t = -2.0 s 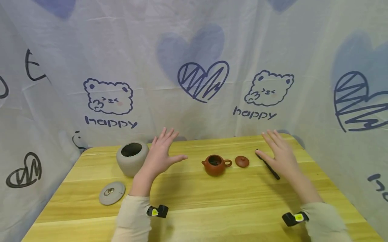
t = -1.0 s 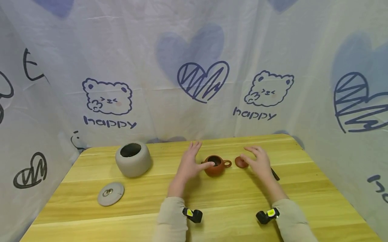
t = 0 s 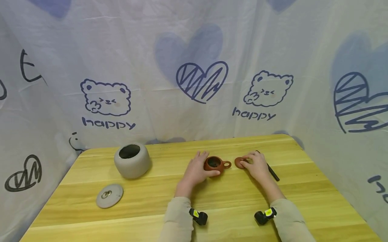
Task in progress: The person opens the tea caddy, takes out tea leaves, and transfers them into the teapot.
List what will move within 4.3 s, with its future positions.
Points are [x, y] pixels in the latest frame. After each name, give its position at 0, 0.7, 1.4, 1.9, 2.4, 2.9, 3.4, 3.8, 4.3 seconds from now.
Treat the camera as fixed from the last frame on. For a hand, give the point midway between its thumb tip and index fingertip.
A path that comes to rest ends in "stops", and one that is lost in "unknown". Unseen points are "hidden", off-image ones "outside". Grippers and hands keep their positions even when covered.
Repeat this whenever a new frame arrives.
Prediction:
small red clay teapot lid: [241, 162] [241, 162] [238, 158] [233, 155] [225, 154] [217, 157] [214, 159] stops
right hand: [238, 158] [237, 158] [235, 155] [230, 151] [222, 150] [214, 153] [211, 155] stops

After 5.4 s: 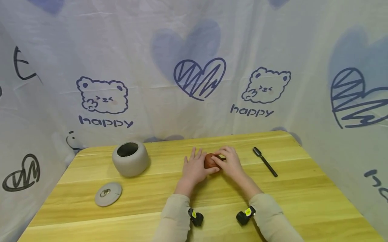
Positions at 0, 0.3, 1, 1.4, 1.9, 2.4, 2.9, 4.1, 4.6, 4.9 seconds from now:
right hand: [210, 154] [210, 154] [213, 152] [211, 150] [204, 147] [186, 149] [166, 154] unknown

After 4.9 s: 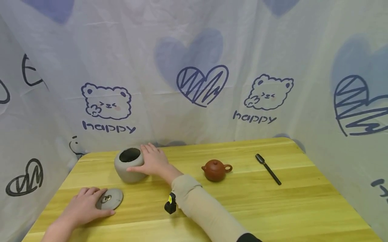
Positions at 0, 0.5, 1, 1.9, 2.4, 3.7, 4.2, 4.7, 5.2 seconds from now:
gray tea caddy lid with ring pull: [110, 200] [110, 200] [108, 198] [99, 179] [103, 165] [129, 150] [130, 152] stops
left hand: [115, 195] [115, 195] [113, 194] [104, 176] [108, 162] [131, 149] stops

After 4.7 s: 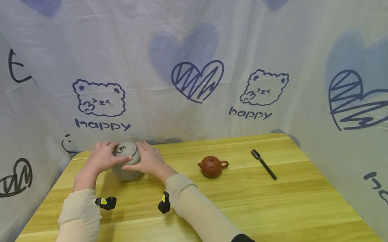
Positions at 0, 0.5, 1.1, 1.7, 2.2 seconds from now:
left hand: [128, 149] [128, 149] [128, 150] [123, 152] [118, 155]

